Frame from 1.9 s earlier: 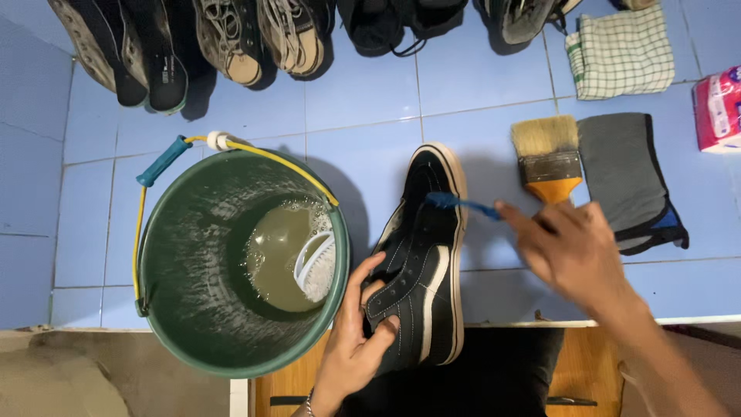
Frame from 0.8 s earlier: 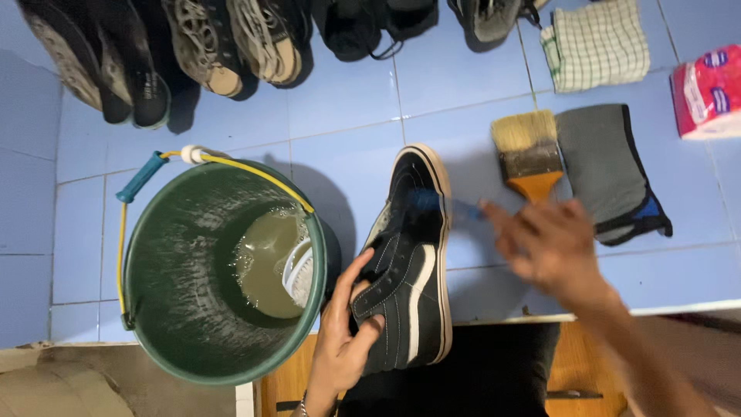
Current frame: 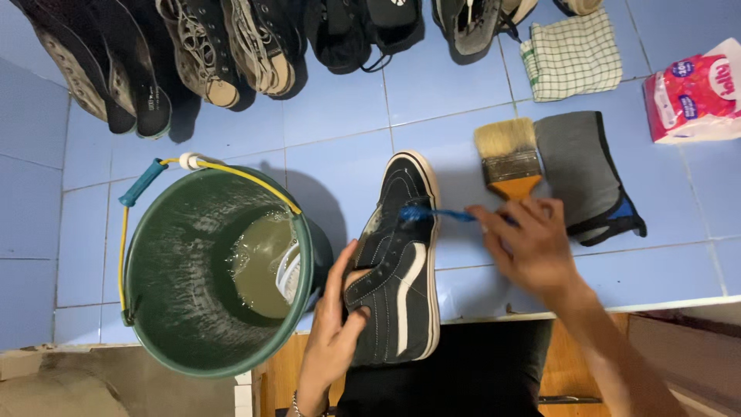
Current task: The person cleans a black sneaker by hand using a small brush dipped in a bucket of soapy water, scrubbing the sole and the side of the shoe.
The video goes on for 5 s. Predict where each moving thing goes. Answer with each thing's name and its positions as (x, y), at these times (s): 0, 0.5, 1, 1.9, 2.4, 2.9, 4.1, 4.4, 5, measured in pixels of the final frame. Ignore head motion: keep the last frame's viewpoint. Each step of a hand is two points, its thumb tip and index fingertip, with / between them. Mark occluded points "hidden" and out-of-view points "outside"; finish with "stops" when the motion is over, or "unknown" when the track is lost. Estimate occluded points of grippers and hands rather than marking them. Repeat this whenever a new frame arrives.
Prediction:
black high-top sneaker with white stripe: (396, 264) (387, 262) (379, 263) (397, 259) stops
blue toothbrush: (452, 214) (462, 195) (453, 211) (462, 189) (452, 193) (449, 193) (454, 206) stops
left hand: (361, 309)/(354, 242) (351, 307)/(352, 243) (336, 314)/(344, 245) (387, 296)/(382, 216) (381, 295)/(379, 216) (382, 290)/(376, 220) (374, 295)/(369, 218) (410, 265)/(407, 216) (402, 267)/(405, 212)
right hand: (484, 223)/(470, 210) (488, 197)/(488, 196) (474, 206)/(474, 200) (482, 165)/(498, 179) (467, 169)/(484, 184) (468, 167)/(478, 184) (468, 178)/(471, 183) (458, 172)/(466, 182) (465, 170)/(476, 179)

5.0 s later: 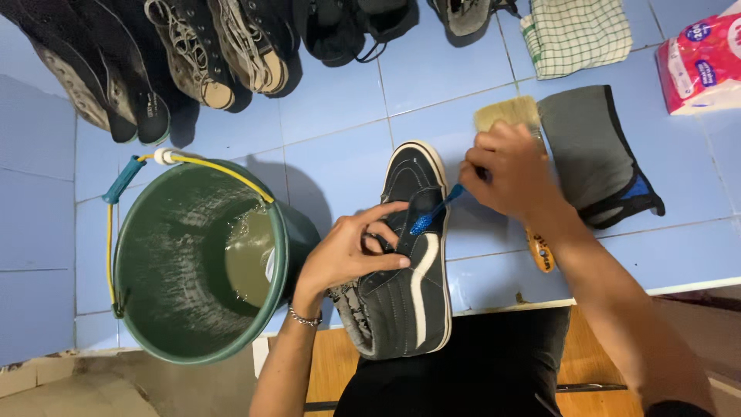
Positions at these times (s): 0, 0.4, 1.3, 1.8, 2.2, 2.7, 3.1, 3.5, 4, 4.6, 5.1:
blue toothbrush: (453, 195) (460, 169) (462, 168) (461, 187) (447, 171) (445, 167) (445, 180) (447, 176) (423, 194) (435, 179) (448, 184)
left hand: (405, 262)/(406, 206) (397, 263)/(405, 219) (392, 264)/(396, 222) stops
right hand: (467, 159)/(478, 168) (478, 135)/(489, 151) (484, 133)/(496, 158) (472, 144)/(478, 161) (457, 134)/(462, 142) (447, 127)/(467, 133) (437, 133)/(462, 143) (438, 132)/(460, 145) (430, 155)/(448, 161) (439, 145)/(457, 152) (469, 143)/(483, 154)

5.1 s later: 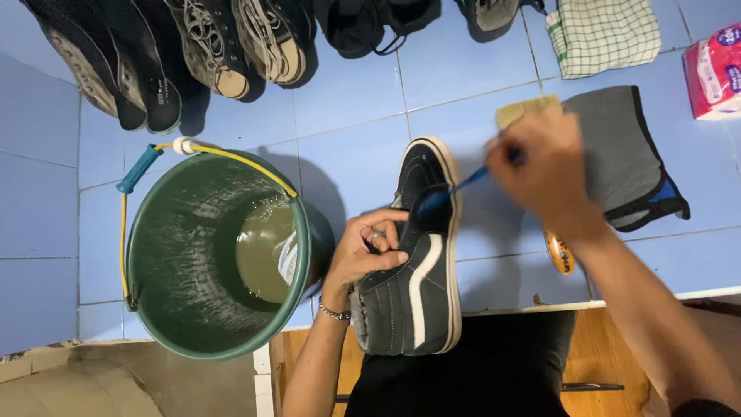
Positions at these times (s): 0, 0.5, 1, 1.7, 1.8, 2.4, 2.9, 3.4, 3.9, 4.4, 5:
blue toothbrush: (469, 181) (471, 184) (468, 182) (467, 210) (479, 197) (487, 202) (473, 218) (471, 218) (476, 216) (478, 210) (490, 215)
right hand: (492, 140)/(508, 151) (495, 147)/(512, 166) (489, 153)/(513, 180) (486, 209)/(497, 210) (495, 199)/(505, 210) (497, 210)/(511, 231) (479, 227)/(496, 240) (478, 228)/(487, 244) (488, 222)/(496, 232) (490, 220)/(496, 240) (501, 228)/(505, 243)

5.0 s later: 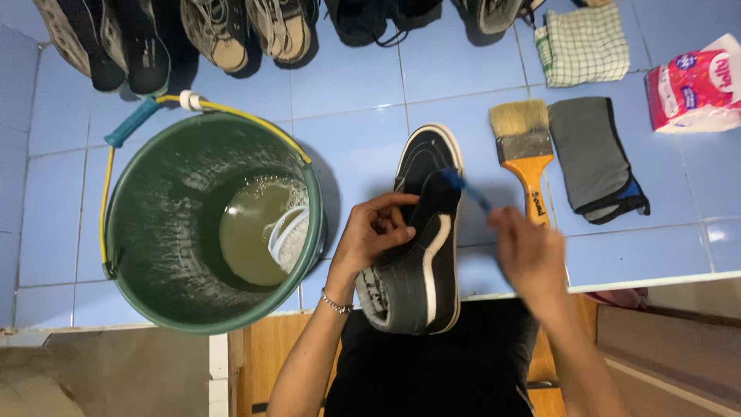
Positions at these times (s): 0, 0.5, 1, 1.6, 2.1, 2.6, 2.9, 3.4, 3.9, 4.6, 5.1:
blue toothbrush: (484, 205) (490, 211) (484, 214) (475, 206) (457, 223) (484, 204) (490, 212) (497, 201) (472, 206) (480, 210) (476, 230)
right hand: (494, 217)/(495, 231) (502, 222)/(510, 242) (495, 227)/(505, 241) (485, 217)/(494, 224) (468, 228)/(472, 241) (500, 216)/(510, 222) (509, 221)/(512, 236) (505, 213)/(523, 232) (483, 218)/(495, 233) (491, 221)/(508, 237) (481, 237)/(494, 256)

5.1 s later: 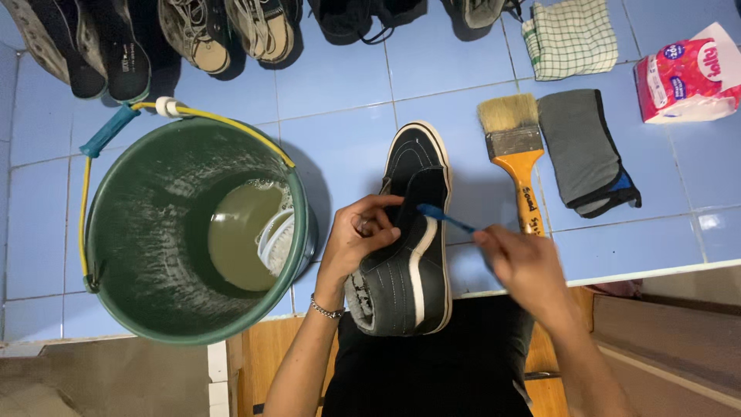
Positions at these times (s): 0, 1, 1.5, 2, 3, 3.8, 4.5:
black high-top sneaker with white stripe: (408, 235) (408, 234) (409, 234) (405, 234) (400, 235) (436, 231) (426, 242)
blue toothbrush: (468, 228) (476, 193) (455, 221) (468, 210) (461, 193) (525, 181) (374, 184)
left hand: (399, 233)/(401, 202) (402, 231)/(403, 202) (400, 233)/(400, 201) (395, 233)/(396, 203) (392, 235)/(391, 205) (451, 224)/(443, 190) (224, 405)/(217, 410)
right hand: (473, 235)/(486, 254) (488, 203)/(507, 222) (472, 235)/(473, 235) (485, 216)/(490, 231) (479, 198)/(497, 210) (530, 211)/(527, 193) (411, 201)/(390, 168)

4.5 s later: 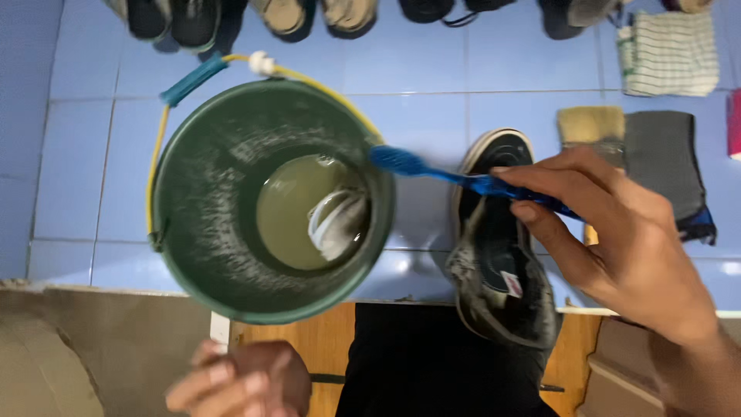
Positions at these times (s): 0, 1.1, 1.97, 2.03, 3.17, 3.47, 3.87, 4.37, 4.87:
black high-top sneaker with white stripe: (500, 237) (500, 237) (500, 237) (500, 237) (500, 237) (500, 237) (505, 237) (465, 239) (455, 240)
blue toothbrush: (480, 184) (317, 215) (329, 212) (323, 209) (354, 207) (476, 197) (565, 213) (545, 225) (508, 265)
left hand: (271, 386)/(267, 391) (264, 343)/(289, 310) (264, 340)/(288, 306) (262, 341)/(286, 305) (256, 337)/(276, 308) (349, 415)/(389, 384) (607, 415)/(585, 286) (480, 328)/(458, 313) (433, 309)/(422, 262)
right hand: (522, 209)/(503, 170) (372, 197)/(316, 215) (407, 200)/(346, 200) (397, 204)/(336, 193) (400, 197)/(371, 178) (529, 180)/(500, 175) (625, 208)/(586, 201) (591, 237)/(560, 223) (561, 296)/(529, 262)

